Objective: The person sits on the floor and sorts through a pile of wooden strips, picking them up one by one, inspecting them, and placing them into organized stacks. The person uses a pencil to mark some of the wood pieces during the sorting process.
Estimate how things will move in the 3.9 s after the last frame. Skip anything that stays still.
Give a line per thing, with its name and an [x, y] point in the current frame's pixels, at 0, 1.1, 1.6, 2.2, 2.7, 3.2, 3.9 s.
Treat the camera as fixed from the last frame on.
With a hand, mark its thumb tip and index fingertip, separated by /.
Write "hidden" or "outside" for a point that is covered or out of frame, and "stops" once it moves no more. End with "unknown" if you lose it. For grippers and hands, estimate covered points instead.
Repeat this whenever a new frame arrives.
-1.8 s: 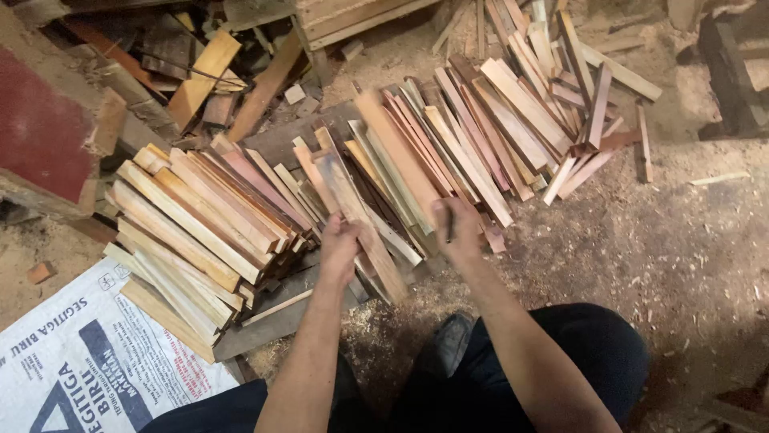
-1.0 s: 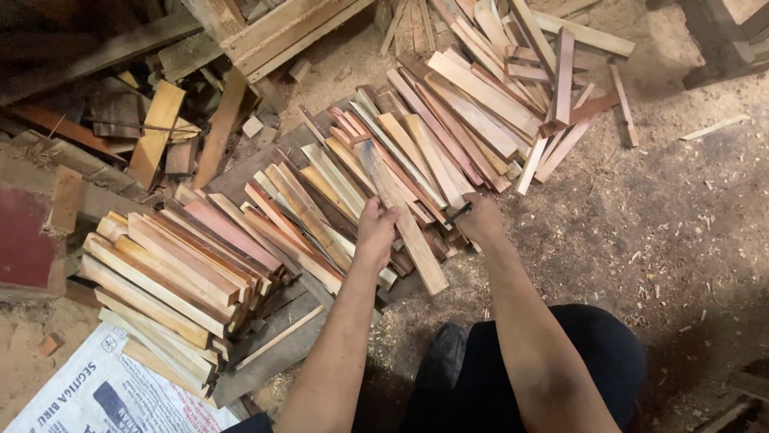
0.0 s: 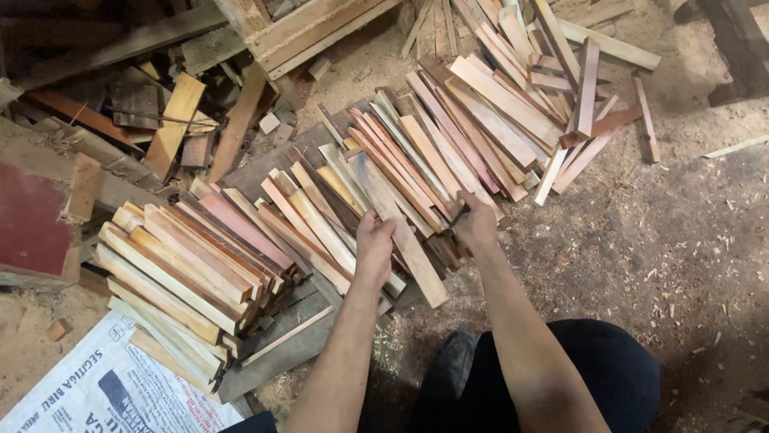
dark-stained wooden template with end block: [398, 229] [352, 236] [332, 239] [346, 235] [340, 242] [342, 244] [347, 243]
dark green pencil: [458, 216] [457, 215] [429, 241] [455, 214] [445, 211] [448, 208] [406, 230]
wooden strip with a red-orange face: hidden [383, 158] [383, 158] [383, 160] [326, 253] stops
pale greenish wooden strip: [413, 156] [415, 165] [336, 224] [336, 224] [336, 224] [336, 224] hidden
left hand: [390, 225]/[385, 212] [345, 229]/[337, 217] [328, 234]/[319, 223] [339, 228]/[332, 216] [335, 236]/[329, 224] [335, 239]/[328, 227] [344, 237]/[338, 226]
right hand: [447, 206]/[455, 194] [447, 207]/[448, 205] [414, 212]/[402, 218] [431, 216]/[434, 206] [434, 204]/[433, 196] [430, 192]/[443, 176] [415, 222]/[413, 207]

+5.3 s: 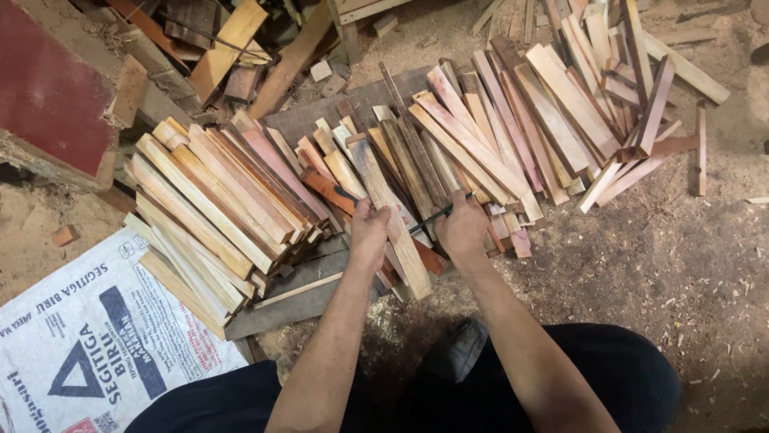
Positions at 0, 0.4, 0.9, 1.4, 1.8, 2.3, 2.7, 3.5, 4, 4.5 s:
dark-stained wooden template with end block: [389, 218] [385, 218] [384, 218] [367, 218] [444, 179] [440, 194] [428, 185] [396, 183] [419, 190] [422, 192]
dark green pencil: [434, 218] [445, 206] [443, 214] [404, 239] [447, 235] [447, 237] [436, 237] [419, 261] [436, 252] [437, 252]
tan wooden strip with a dark brown face: hidden hidden hidden hidden [356, 199] [356, 199] [364, 203] [370, 215] [360, 213] [363, 210]
wide pale peach wooden strip: hidden hidden [423, 132] [349, 175] [356, 178] [344, 170] [343, 195] stops
gray-green wooden strip: [423, 168] [430, 170] [449, 196] stops
left hand: [388, 210]/[383, 198] [380, 210]/[375, 197] [376, 210]/[371, 199] [364, 212]/[357, 197] [417, 218]/[398, 219] [420, 219]/[390, 211] [393, 218]/[363, 221] [383, 285]/[385, 253] [359, 215]/[352, 217] [357, 211]/[357, 212]
right hand: [438, 216]/[450, 208] [443, 204]/[447, 199] [448, 216]/[451, 203] [398, 238]/[410, 214] [433, 233]/[446, 227] [438, 231]/[457, 220] [424, 233]/[448, 215] [400, 253]/[423, 223] [422, 244]/[442, 221] [422, 243]/[444, 218]

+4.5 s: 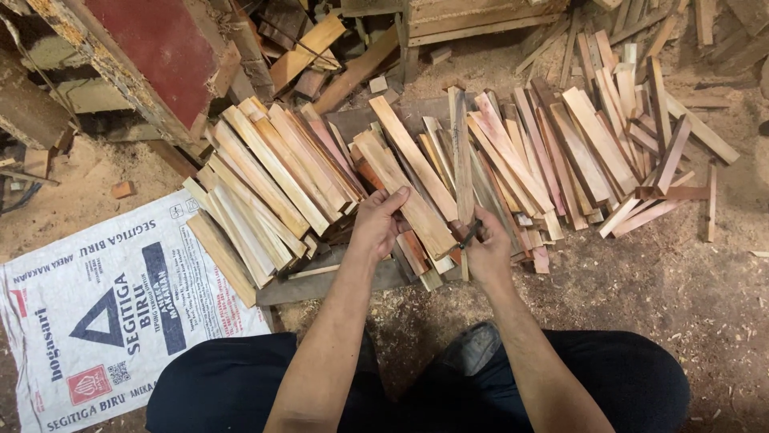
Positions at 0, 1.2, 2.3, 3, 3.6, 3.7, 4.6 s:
dark-stained wooden template with end block: [463, 180] [392, 216] [467, 190] [460, 172] [490, 176] [493, 175] [481, 223]
dark green pencil: [470, 236] [438, 269] [481, 232] [473, 253] [506, 257] [518, 267] [524, 286]
tan wooden strip with a dark brown face: [405, 194] [397, 203] [428, 205] [410, 199] [412, 221] [443, 234] [405, 199]
left hand: [402, 192]/[399, 196] [437, 242]/[433, 214] [413, 176]/[415, 194] [393, 169]/[396, 177] [423, 230]/[426, 198] [421, 233]/[435, 203] [385, 200]/[394, 180]
right hand: [459, 224]/[478, 208] [429, 255]/[438, 236] [465, 224]/[469, 218] [441, 243]/[467, 207] [480, 225]/[485, 208] [483, 230]/[484, 213] [476, 279]/[476, 271]

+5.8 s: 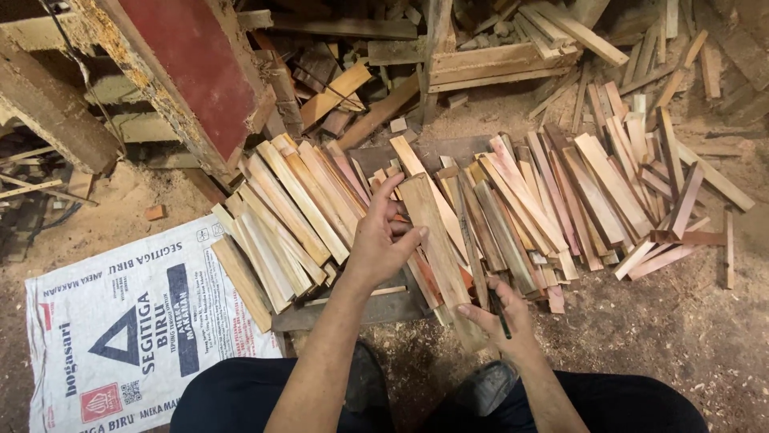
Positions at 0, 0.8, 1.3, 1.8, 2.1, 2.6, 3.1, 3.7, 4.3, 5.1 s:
dark-stained wooden template with end block: [472, 255] [489, 228] [435, 237] [429, 254] [431, 251] [429, 253] [411, 249] [403, 243] [425, 254] [419, 246]
dark green pencil: [500, 315] [507, 290] [477, 297] [488, 317] [490, 319] [490, 317] [506, 316] [504, 311] [550, 300] [502, 260]
tan wooden strip with a dark brown face: [441, 259] [444, 246] [443, 230] [440, 235] [441, 233] [437, 231] [421, 224] [415, 220] [434, 226] [433, 217]
left hand: [421, 233]/[398, 173] [456, 271]/[457, 246] [462, 276]/[458, 255] [466, 286]/[467, 241] [467, 287]/[470, 240] [462, 282]/[464, 234] [430, 253]/[425, 214] [415, 245]/[409, 206] [458, 294]/[459, 274] [455, 311]/[458, 277]
right hand: [464, 309]/[469, 294] [481, 280]/[512, 259] [460, 287]/[479, 258] [474, 313]/[491, 288] [481, 314]/[493, 290] [478, 310]/[492, 288] [487, 312]/[503, 286] [473, 297]/[498, 281] [475, 273]/[484, 248] [447, 220]/[423, 225]

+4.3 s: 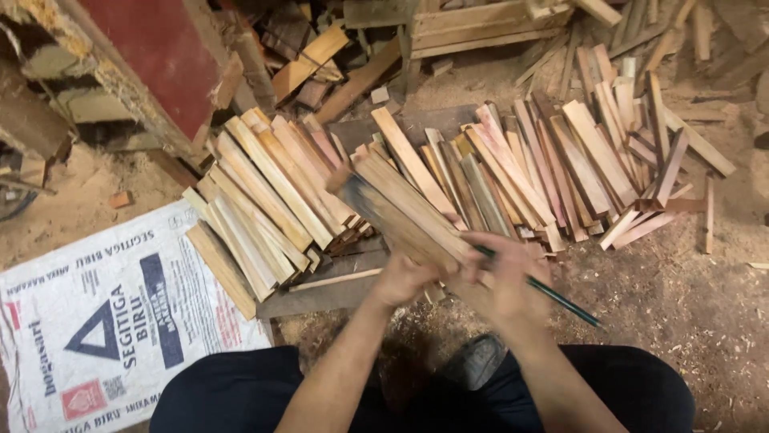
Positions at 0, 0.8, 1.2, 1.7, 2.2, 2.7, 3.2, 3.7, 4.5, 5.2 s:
dark-stained wooden template with end block: [408, 241] [403, 233] [388, 233] [369, 226] [394, 234] [397, 223] [391, 222] [346, 201] [355, 229] [274, 226]
dark green pencil: [538, 286] [489, 247] [524, 280] [534, 284] [441, 323] [440, 316] [441, 314] [504, 310] [437, 278] [343, 214]
tan wooden strip with a dark brown face: [417, 212] [415, 201] [396, 205] [380, 205] [400, 223] [407, 220] [399, 223] [361, 206] [380, 230] [292, 171]
left hand: [444, 281]/[445, 260] [441, 298]/[443, 262] [432, 254]/[426, 203] [401, 238]/[390, 190] [422, 236]/[420, 214] [432, 241]/[422, 226] [416, 225]/[410, 215] [348, 179]/[348, 188] [373, 234]/[352, 215] [268, 207]/[278, 213]
right hand: [461, 261]/[469, 234] [430, 207]/[405, 213] [469, 249]/[450, 254] [486, 262]/[470, 289] [429, 294]/[448, 270] [430, 290]/[452, 269] [422, 293]/[447, 270] [449, 275]/[427, 285] [389, 267]/[389, 269] [314, 196]/[318, 186]

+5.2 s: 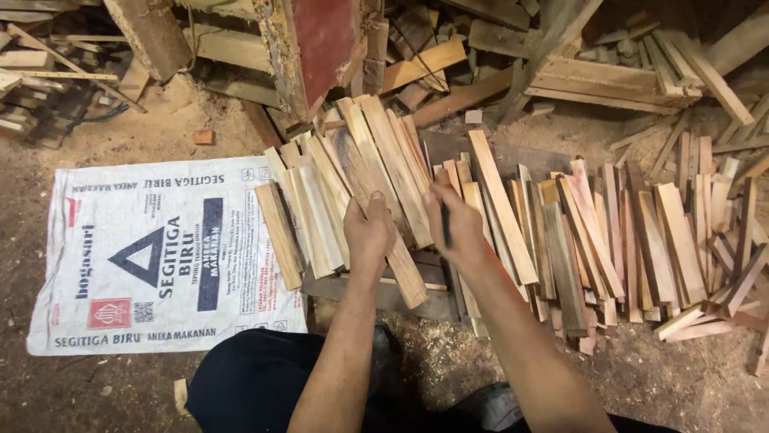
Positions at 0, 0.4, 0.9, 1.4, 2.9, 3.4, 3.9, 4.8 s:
dark-stained wooden template with end block: [377, 216] [495, 217] [514, 218] [529, 253] [579, 248] [579, 240] [584, 238] [534, 220]
dark green pencil: [446, 224] [521, 295] [523, 266] [544, 313] [588, 320] [597, 326] [586, 330] [548, 319]
wide pale peach wooden strip: [502, 207] [502, 207] [502, 181] [503, 232] [502, 213] [496, 219] [504, 207] [488, 230]
left hand: [378, 196]/[384, 204] [493, 241]/[490, 230] [496, 266]/[496, 255] [504, 270]/[493, 262] [505, 240]/[502, 211] [492, 227]/[486, 206] [525, 251]/[503, 211] [522, 272]/[518, 255]
right hand: [425, 198]/[426, 188] [490, 279]/[500, 268] [511, 261]/[532, 248] [507, 291]/[516, 293] [547, 298]/[558, 290] [552, 299]/[562, 285] [552, 301]/[563, 285] [515, 296]/[550, 276]

